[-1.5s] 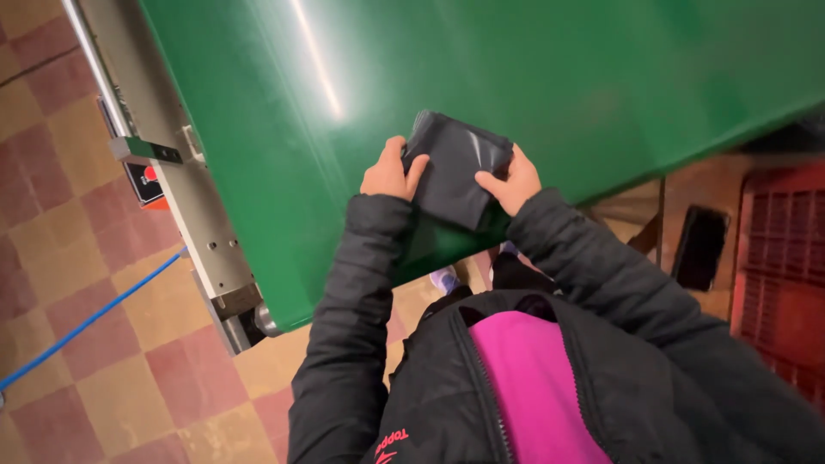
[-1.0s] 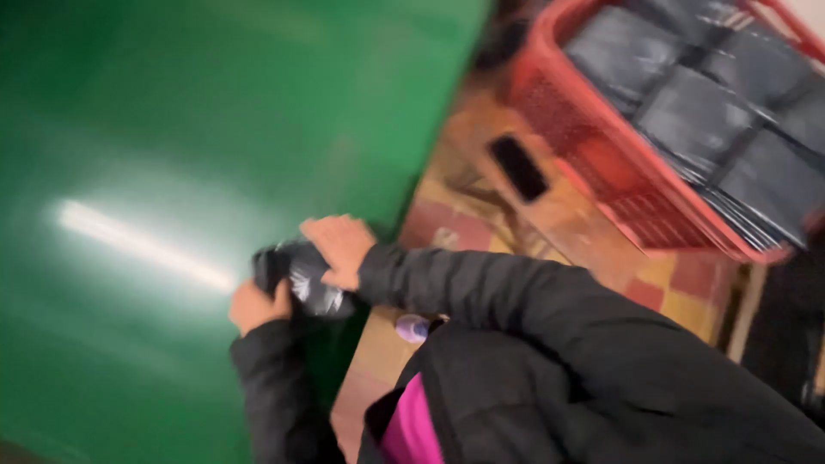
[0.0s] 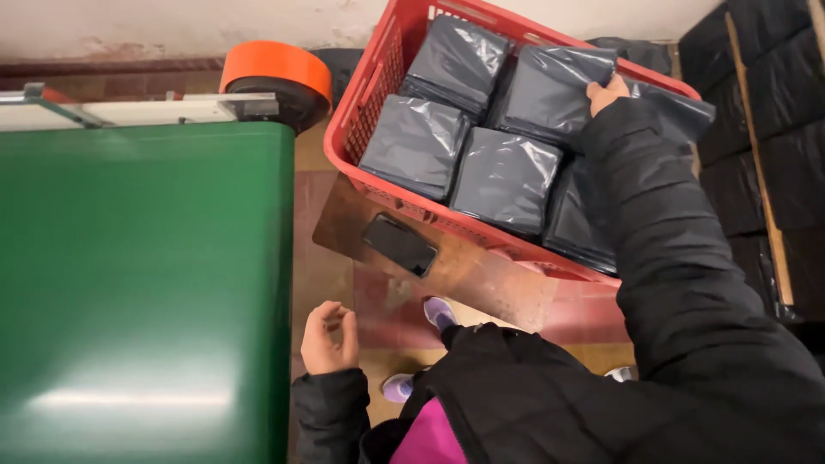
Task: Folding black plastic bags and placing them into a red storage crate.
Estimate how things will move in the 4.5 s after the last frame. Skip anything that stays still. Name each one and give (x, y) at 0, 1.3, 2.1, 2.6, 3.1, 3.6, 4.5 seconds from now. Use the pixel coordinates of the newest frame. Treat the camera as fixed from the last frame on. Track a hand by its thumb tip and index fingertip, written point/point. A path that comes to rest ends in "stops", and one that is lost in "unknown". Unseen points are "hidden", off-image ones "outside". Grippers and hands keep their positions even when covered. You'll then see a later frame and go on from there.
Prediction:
black plastic bag: hidden outside (218, 462) outside outside outside (257, 418)
left hand: (350, 313)/(335, 304) outside outside outside outside outside (225, 448)/outside
right hand: (592, 78)/(602, 66) (324, 459)/outside (139, 446)/(136, 438) (160, 432)/(147, 425) outside outside (334, 376)/(342, 381)

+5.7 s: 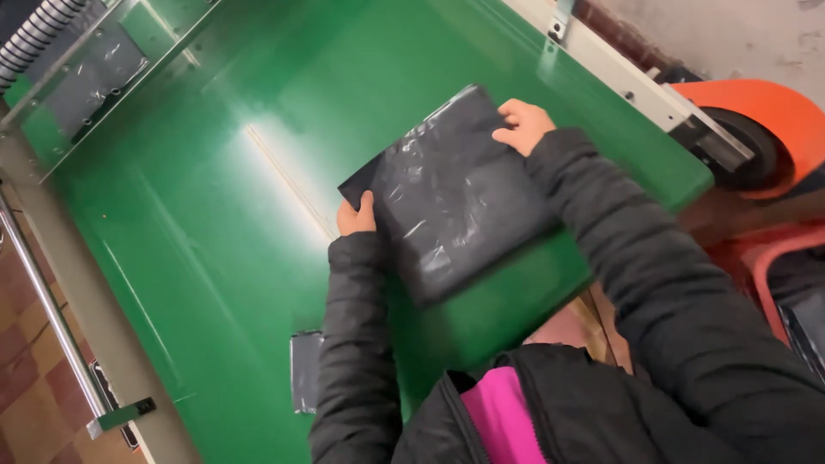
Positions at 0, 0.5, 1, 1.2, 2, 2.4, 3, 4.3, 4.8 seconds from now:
black plastic bag: (449, 193) (461, 224) (479, 236) (482, 229) (525, 231) (546, 223) (384, 321) (742, 228) (812, 206)
left hand: (369, 193)/(365, 192) (381, 199)/(360, 192) (372, 248)/(416, 231) (389, 253)/(405, 237) (488, 255)/(495, 274) (517, 252)/(491, 245) (309, 390)/(289, 392) (610, 367)/(622, 342) (558, 349)/(548, 336)
right hand: (498, 136)/(500, 117) (463, 142)/(460, 121) (552, 218)/(545, 214) (566, 239)/(557, 237) (542, 313)/(532, 308) (572, 270)/(562, 263) (382, 378)/(388, 347) outside outside

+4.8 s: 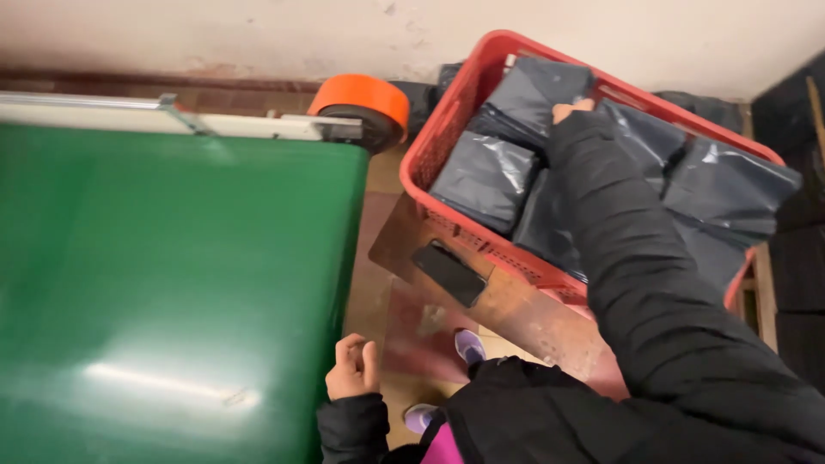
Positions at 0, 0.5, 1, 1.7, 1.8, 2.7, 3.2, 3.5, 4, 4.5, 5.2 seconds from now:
black plastic bag: hidden outside outside outside outside outside outside outside outside (276, 439) outside
black plastic bag: hidden (267, 273) (267, 273) (267, 273) (267, 273) (267, 273) (267, 273) (267, 273) (267, 273) (267, 273) (295, 260)
left hand: (371, 346)/(360, 342) (374, 386)/(369, 412) outside outside outside outside outside outside outside (252, 462)/outside (371, 349)/(362, 328)
right hand: (559, 92)/(590, 83) (399, 256)/(388, 232) outside (343, 463)/outside (286, 449)/(271, 449) (183, 396)/(182, 386) (183, 437)/(170, 436) outside outside (307, 413)/(313, 414) (432, 304)/(412, 291)

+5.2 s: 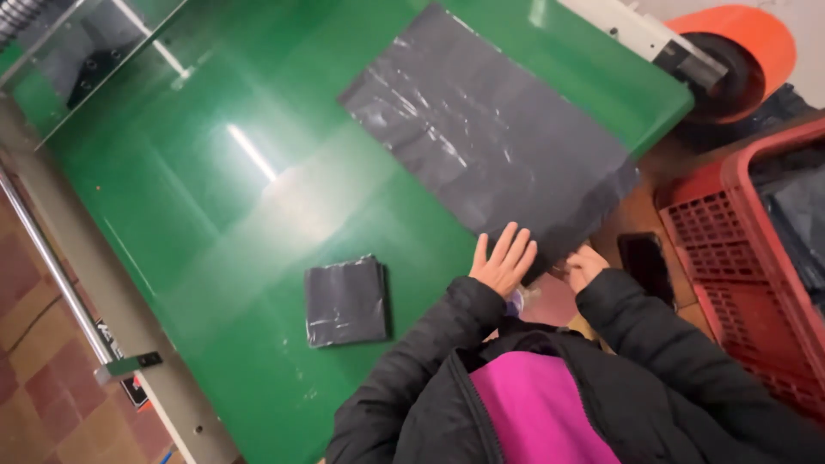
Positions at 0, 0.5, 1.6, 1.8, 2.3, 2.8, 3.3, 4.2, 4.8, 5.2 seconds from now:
black plastic bag: (490, 142) (463, 143) (442, 177) (456, 165) (471, 172) (488, 172) (481, 207) (325, 313) (740, 275) outside
left hand: (515, 264)/(526, 241) (446, 183)/(450, 182) (360, 180)/(396, 163) (356, 182)/(393, 166) (454, 241)/(448, 239) (453, 172)/(441, 176) (435, 251)/(420, 251) (305, 305)/(291, 302) (646, 318)/(668, 289) (817, 348)/outside
right hand: (566, 260)/(553, 238) (589, 130)/(579, 115) (459, 97)/(451, 90) (511, 134)/(501, 130) (482, 229)/(462, 210) (520, 170)/(513, 175) (481, 221)/(482, 192) (335, 304)/(317, 254) outside outside

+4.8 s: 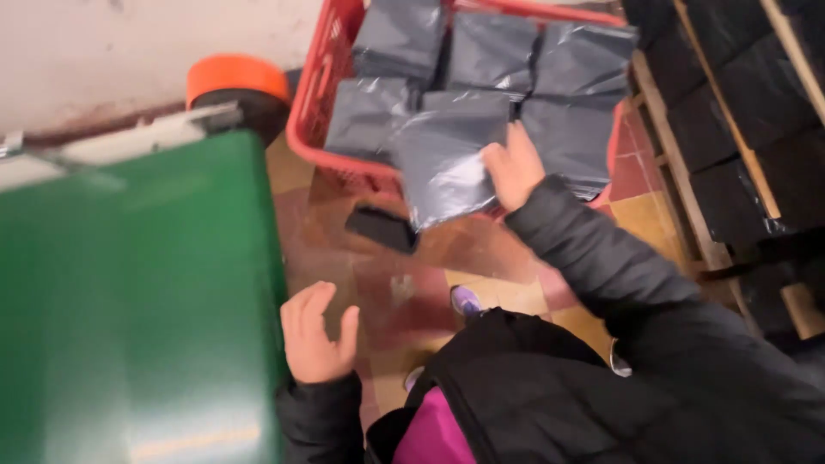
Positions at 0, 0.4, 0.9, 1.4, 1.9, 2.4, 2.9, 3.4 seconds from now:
black plastic bag: (451, 161) (587, 37) (570, 66) hidden hidden hidden hidden hidden
left hand: (351, 307)/(326, 285) (463, 206)/(454, 180) (455, 251)/(446, 228) (400, 329)/(392, 344) outside outside outside outside
right hand: (492, 156)/(494, 142) (617, 30)/(630, 10) (553, 94)/(560, 43) unknown

